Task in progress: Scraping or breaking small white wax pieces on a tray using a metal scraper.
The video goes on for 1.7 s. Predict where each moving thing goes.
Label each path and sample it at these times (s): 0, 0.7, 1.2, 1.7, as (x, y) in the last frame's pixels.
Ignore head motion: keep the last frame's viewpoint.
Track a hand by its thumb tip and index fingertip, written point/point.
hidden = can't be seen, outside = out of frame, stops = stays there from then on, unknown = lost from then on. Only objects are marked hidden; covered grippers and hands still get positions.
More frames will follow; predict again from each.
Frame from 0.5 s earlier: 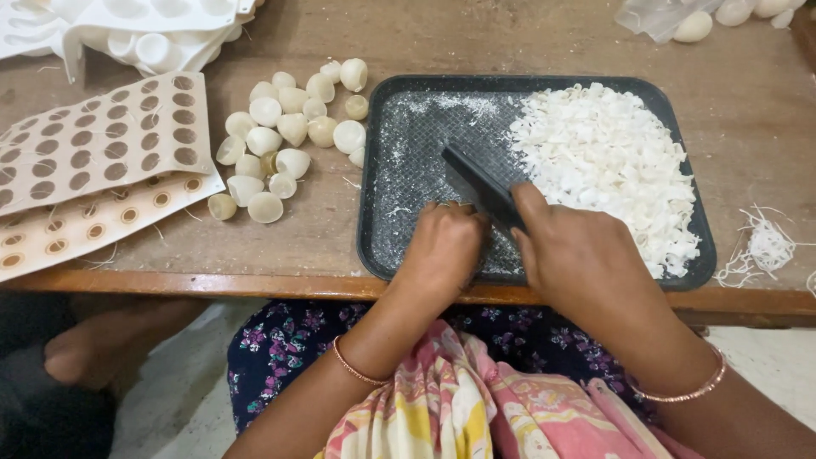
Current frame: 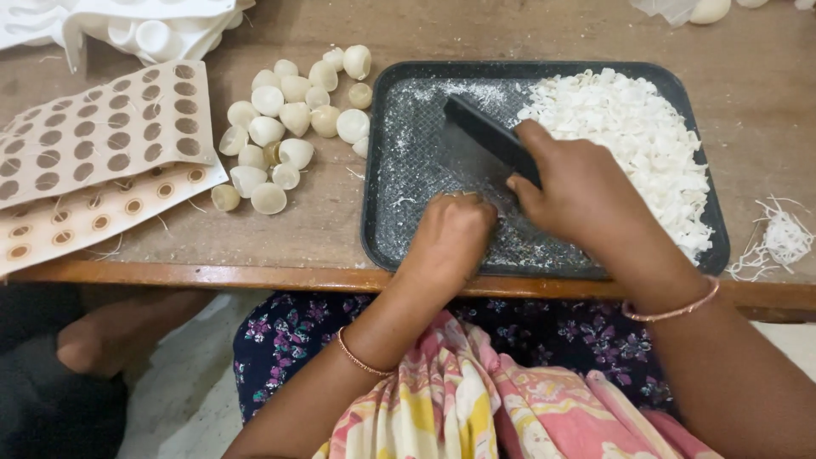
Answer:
metal scraper with black handle: (487, 153) (592, 163) (539, 170) (579, 176)
right hand: (515, 184)/(524, 149) (606, 188)/(630, 154) (554, 206)/(575, 160) (600, 203)/(624, 163)

